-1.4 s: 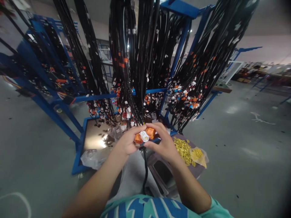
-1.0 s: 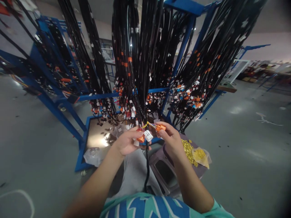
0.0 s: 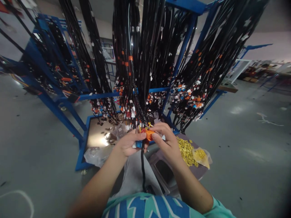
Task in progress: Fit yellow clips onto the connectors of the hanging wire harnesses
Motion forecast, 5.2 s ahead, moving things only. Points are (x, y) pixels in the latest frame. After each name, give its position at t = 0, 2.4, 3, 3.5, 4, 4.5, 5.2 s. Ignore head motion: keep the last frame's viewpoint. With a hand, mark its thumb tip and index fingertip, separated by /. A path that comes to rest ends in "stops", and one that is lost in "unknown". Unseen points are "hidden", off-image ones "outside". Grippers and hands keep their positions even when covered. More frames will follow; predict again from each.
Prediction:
black wire harness with coloured connectors: (144, 136) (145, 131) (152, 128) (148, 129) stops
yellow plastic clip: hidden hidden (176, 126) (156, 131) (154, 132) (155, 133) hidden
left hand: (148, 136)/(149, 135) (142, 132)/(142, 134) (155, 127)/(155, 131) (154, 127)/(152, 131) (152, 128)/(150, 131) (153, 130)/(150, 133) (142, 135)/(151, 132)
right hand: (153, 133)/(150, 131) (186, 132)/(187, 133) (175, 127)/(174, 124) (158, 130)/(155, 130) (153, 131)/(151, 127) (155, 132)/(154, 130) (159, 128)/(157, 129)

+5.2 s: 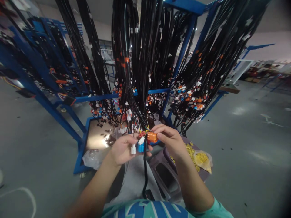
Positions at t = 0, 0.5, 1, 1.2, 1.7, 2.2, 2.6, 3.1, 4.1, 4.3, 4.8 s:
black wire harness with coloured connectors: (145, 137) (145, 136) (145, 135) (145, 135) (143, 135) (154, 133) (157, 130) (158, 131) (158, 132) (155, 134) (150, 134)
yellow plastic clip: hidden hidden hidden hidden hidden hidden hidden hidden (179, 142) (174, 142) (155, 141)
left hand: (138, 141)/(148, 139) (141, 136)/(144, 139) (140, 135)/(140, 140) (142, 135)/(141, 140) (147, 127)/(145, 132) (152, 135)/(153, 134) (148, 129)/(150, 131) (149, 128)/(149, 131) (152, 130)/(154, 134) (151, 129)/(154, 134) (149, 126)/(151, 133)
right hand: (156, 134)/(154, 135) (161, 131)/(161, 132) (163, 129)/(162, 130) (162, 129)/(160, 129) (137, 150)/(138, 140) (154, 139)/(152, 136) (195, 152)/(191, 151) (189, 163)/(191, 166) (184, 142)/(178, 138) (178, 145)/(174, 138) (156, 141)/(153, 138)

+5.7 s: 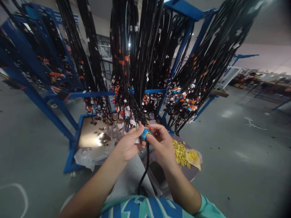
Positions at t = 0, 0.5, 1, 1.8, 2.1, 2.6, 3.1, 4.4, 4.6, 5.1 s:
black wire harness with coloured connectors: (145, 131) (143, 131) (141, 132) (141, 132) (134, 133) (118, 135) (127, 134) (135, 126) stops
yellow plastic clip: (149, 134) (145, 136) (143, 138) (140, 138) (119, 148) (95, 152) hidden hidden hidden hidden
left hand: (145, 124)/(147, 129) (143, 125)/(143, 129) (141, 128)/(142, 131) (139, 126)/(145, 133) (128, 134)/(128, 145) (110, 135)/(106, 149) (103, 130)/(112, 137) (124, 96)/(139, 99) (132, 100)/(136, 104) (134, 99)/(137, 106)
right hand: (146, 134)/(149, 127) (144, 135)/(143, 131) (142, 138)/(142, 132) (157, 125)/(153, 123) (142, 111)/(139, 110) (124, 107)/(121, 111) (130, 112)/(123, 121) (146, 121)/(143, 116) (157, 112)/(157, 106) (142, 130)/(136, 127)

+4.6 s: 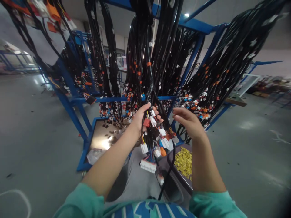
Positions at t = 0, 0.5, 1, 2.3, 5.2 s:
black wire harness with coloured connectors: (152, 128) (152, 129) (152, 128) (151, 126) (154, 120)
left hand: (150, 105)/(154, 108) (151, 104)/(154, 110) (148, 102)/(154, 108) (155, 117)/(154, 114) (156, 113)/(152, 113)
right hand: (173, 117)/(171, 111) (158, 132)/(153, 129) (163, 134)/(164, 134) (154, 117)/(152, 114) (190, 142)/(190, 144)

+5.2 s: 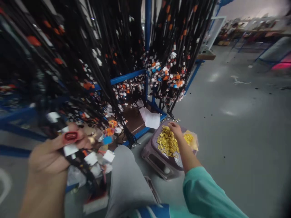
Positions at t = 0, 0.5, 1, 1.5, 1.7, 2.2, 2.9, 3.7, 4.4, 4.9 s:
black wire harness with coloured connectors: (75, 148) (68, 154) (73, 150) (72, 150) (71, 151) (70, 152) (68, 154) (68, 158) (65, 158) (63, 159)
small yellow plastic clip: hidden hidden hidden hidden hidden hidden hidden (135, 139) (76, 146) (67, 151)
left hand: (69, 136)/(70, 135) (64, 145)/(67, 136) (70, 137)/(68, 132) (71, 139)/(68, 132) (69, 141)/(70, 133) (67, 142)/(71, 134) (62, 144)/(72, 134) (56, 151)/(71, 136) (59, 151)/(74, 137) (55, 154)/(72, 137)
right hand: (168, 123)/(169, 123) (171, 141)/(170, 139) (190, 143)/(189, 143) (183, 141)/(185, 140) (183, 141)/(186, 140) (182, 141)/(185, 140) (188, 142)/(187, 143) (134, 137)/(137, 134) (75, 144)/(81, 143) (65, 156)/(71, 151)

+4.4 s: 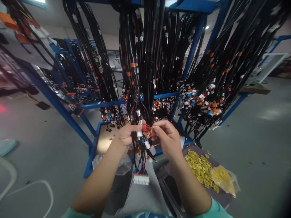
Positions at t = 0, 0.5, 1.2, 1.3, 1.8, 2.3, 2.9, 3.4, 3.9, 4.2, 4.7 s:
right hand: (154, 126)/(154, 127) (151, 130)/(151, 129) (148, 128)/(149, 131) (149, 128)/(150, 131) (148, 129)/(150, 131) (148, 129)/(151, 130) (149, 129)/(151, 133) (149, 130)/(153, 128) (148, 130)/(151, 129) (149, 130)/(149, 128) (146, 131)/(148, 129)

